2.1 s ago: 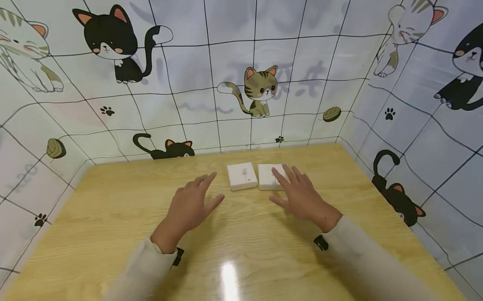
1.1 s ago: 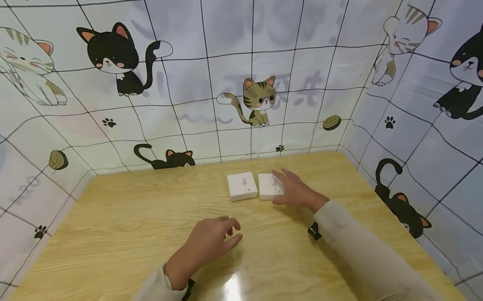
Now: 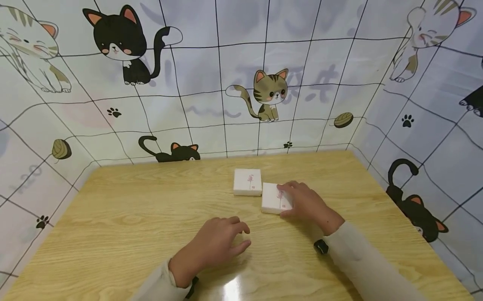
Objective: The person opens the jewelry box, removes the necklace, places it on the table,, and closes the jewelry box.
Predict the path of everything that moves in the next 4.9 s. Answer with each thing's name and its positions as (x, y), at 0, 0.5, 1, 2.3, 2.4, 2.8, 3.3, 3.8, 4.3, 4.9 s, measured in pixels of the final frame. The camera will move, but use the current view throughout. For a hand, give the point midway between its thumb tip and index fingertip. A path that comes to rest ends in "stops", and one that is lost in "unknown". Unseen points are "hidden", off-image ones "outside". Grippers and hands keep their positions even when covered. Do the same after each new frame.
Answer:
white box lid with pink print: (276, 196) (266, 214) (259, 225) (257, 232) (257, 232) (257, 232) (257, 229) (257, 228) (255, 229) (253, 233)
white jewelry box base: (275, 210) (265, 229) (259, 241) (259, 249) (259, 249) (261, 249) (261, 245) (260, 245) (259, 246) (258, 248)
left hand: (251, 240) (253, 235) (255, 226) (254, 236) stops
right hand: (282, 201) (273, 220) (262, 231) (263, 230) (263, 230) (264, 230) (266, 225) (266, 224) (264, 225) (260, 228)

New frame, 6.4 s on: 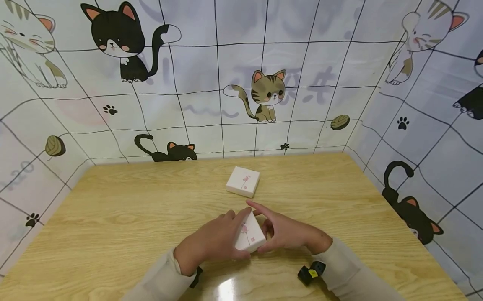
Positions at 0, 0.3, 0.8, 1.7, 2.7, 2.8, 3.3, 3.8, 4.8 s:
left hand: (254, 232) (254, 231) (255, 230) (255, 227) (253, 226) (253, 227) (252, 226) (252, 226) (252, 221)

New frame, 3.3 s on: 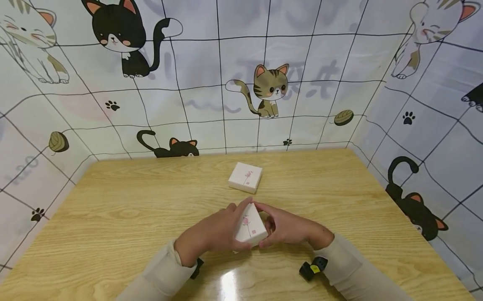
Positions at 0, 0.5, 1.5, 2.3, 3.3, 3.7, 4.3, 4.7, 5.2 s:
white box lid with pink print: (249, 224) (249, 224) (251, 220) (231, 209) (218, 228) (214, 229) (212, 232) (208, 228) (208, 228)
white jewelry box base: (254, 240) (254, 240) (255, 233) (250, 229) stops
black foam insert: hidden hidden (260, 227) (250, 227) stops
left hand: (255, 222) (254, 222) (254, 217) (232, 212) (219, 226) (214, 227) (209, 232) (223, 223) (247, 227)

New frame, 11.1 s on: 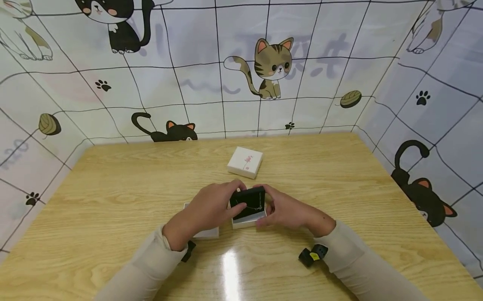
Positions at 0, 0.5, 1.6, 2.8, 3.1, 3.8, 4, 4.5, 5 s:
white jewelry box base: (249, 215) (251, 210) (250, 199) (250, 198) (248, 196) (243, 192) stops
black foam insert: (248, 204) (249, 202) (250, 219) (252, 218) (250, 217) (248, 212) (246, 212) stops
thin silver necklace: (254, 207) (254, 206) (256, 222) (257, 224) (254, 224) (253, 218) (251, 218) (248, 216) hidden
left hand: (249, 200) (249, 197) (250, 213) (246, 213) (242, 216) (239, 214) (239, 213) (240, 216) (242, 219)
right hand: (256, 206) (261, 199) (263, 198) (264, 199) (263, 197) (269, 189) (258, 202) (249, 211) (250, 212)

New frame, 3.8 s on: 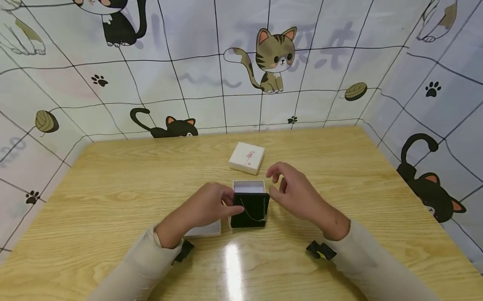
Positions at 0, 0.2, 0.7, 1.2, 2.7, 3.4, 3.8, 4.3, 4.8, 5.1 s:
right hand: (271, 186) (261, 200) (252, 209) (252, 210) (255, 207) (254, 207) (254, 205) (251, 205) (252, 202) (253, 200)

